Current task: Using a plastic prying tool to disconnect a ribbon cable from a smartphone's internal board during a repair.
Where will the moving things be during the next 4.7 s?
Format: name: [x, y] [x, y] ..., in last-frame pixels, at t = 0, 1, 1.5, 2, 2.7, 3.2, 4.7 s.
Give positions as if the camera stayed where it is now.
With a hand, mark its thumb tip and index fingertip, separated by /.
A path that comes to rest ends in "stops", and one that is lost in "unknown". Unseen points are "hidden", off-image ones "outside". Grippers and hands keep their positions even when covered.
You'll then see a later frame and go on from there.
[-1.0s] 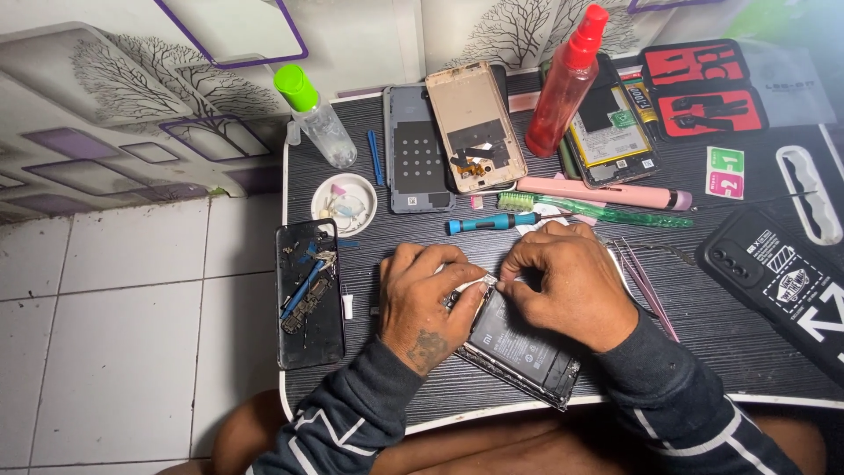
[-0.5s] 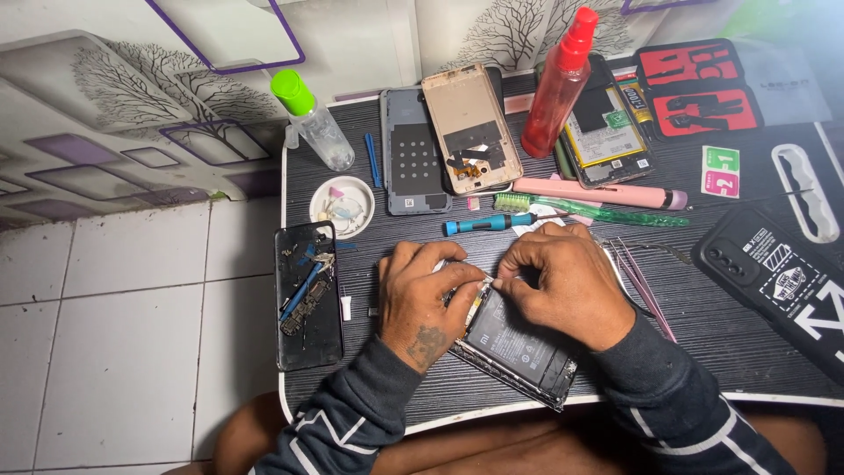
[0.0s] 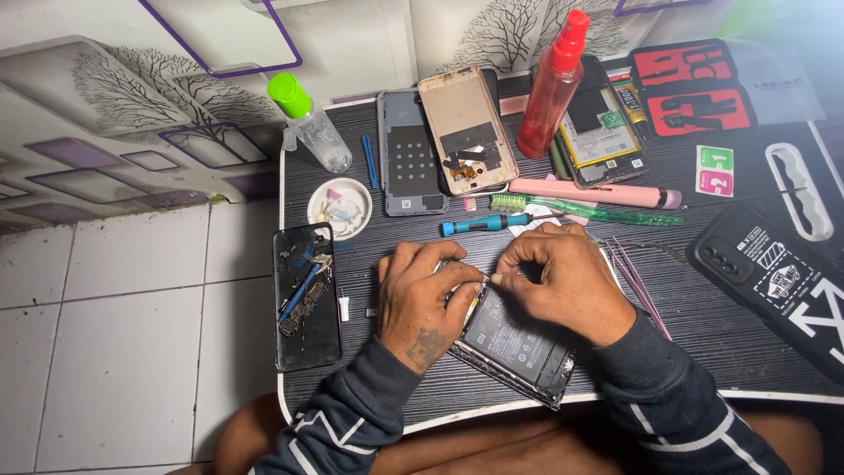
left hand: [475, 284]/[477, 282] [478, 284]/[481, 273] [479, 282]/[480, 284] [479, 276]/[481, 278] [481, 276]/[486, 265] [474, 272]/[479, 268] [474, 274]/[476, 274]
right hand: [491, 275]/[505, 278] [513, 276]/[508, 265] [520, 259]/[512, 253] [510, 280]/[505, 271] [510, 276]/[516, 272] [511, 276]/[518, 274] [487, 273]/[492, 268]

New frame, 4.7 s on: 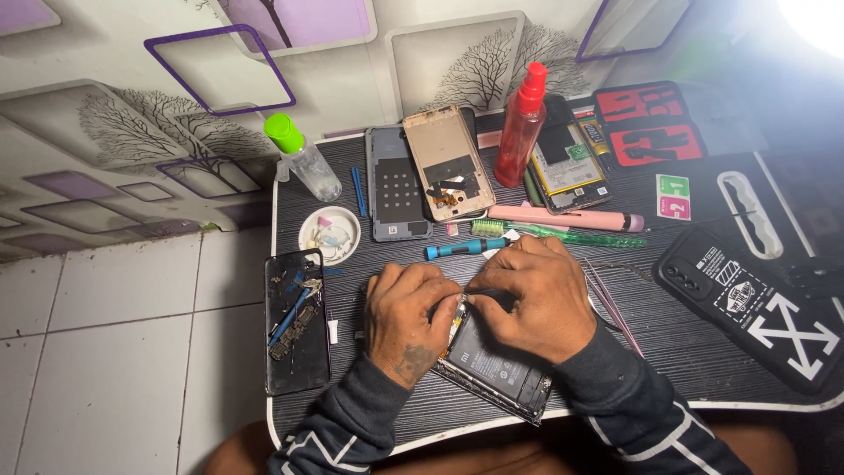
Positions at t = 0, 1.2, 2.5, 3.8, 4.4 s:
right hand: [469, 293]/[473, 289] [474, 301]/[485, 303] [484, 291]/[496, 304] [480, 297]/[494, 308] [478, 297]/[490, 308]

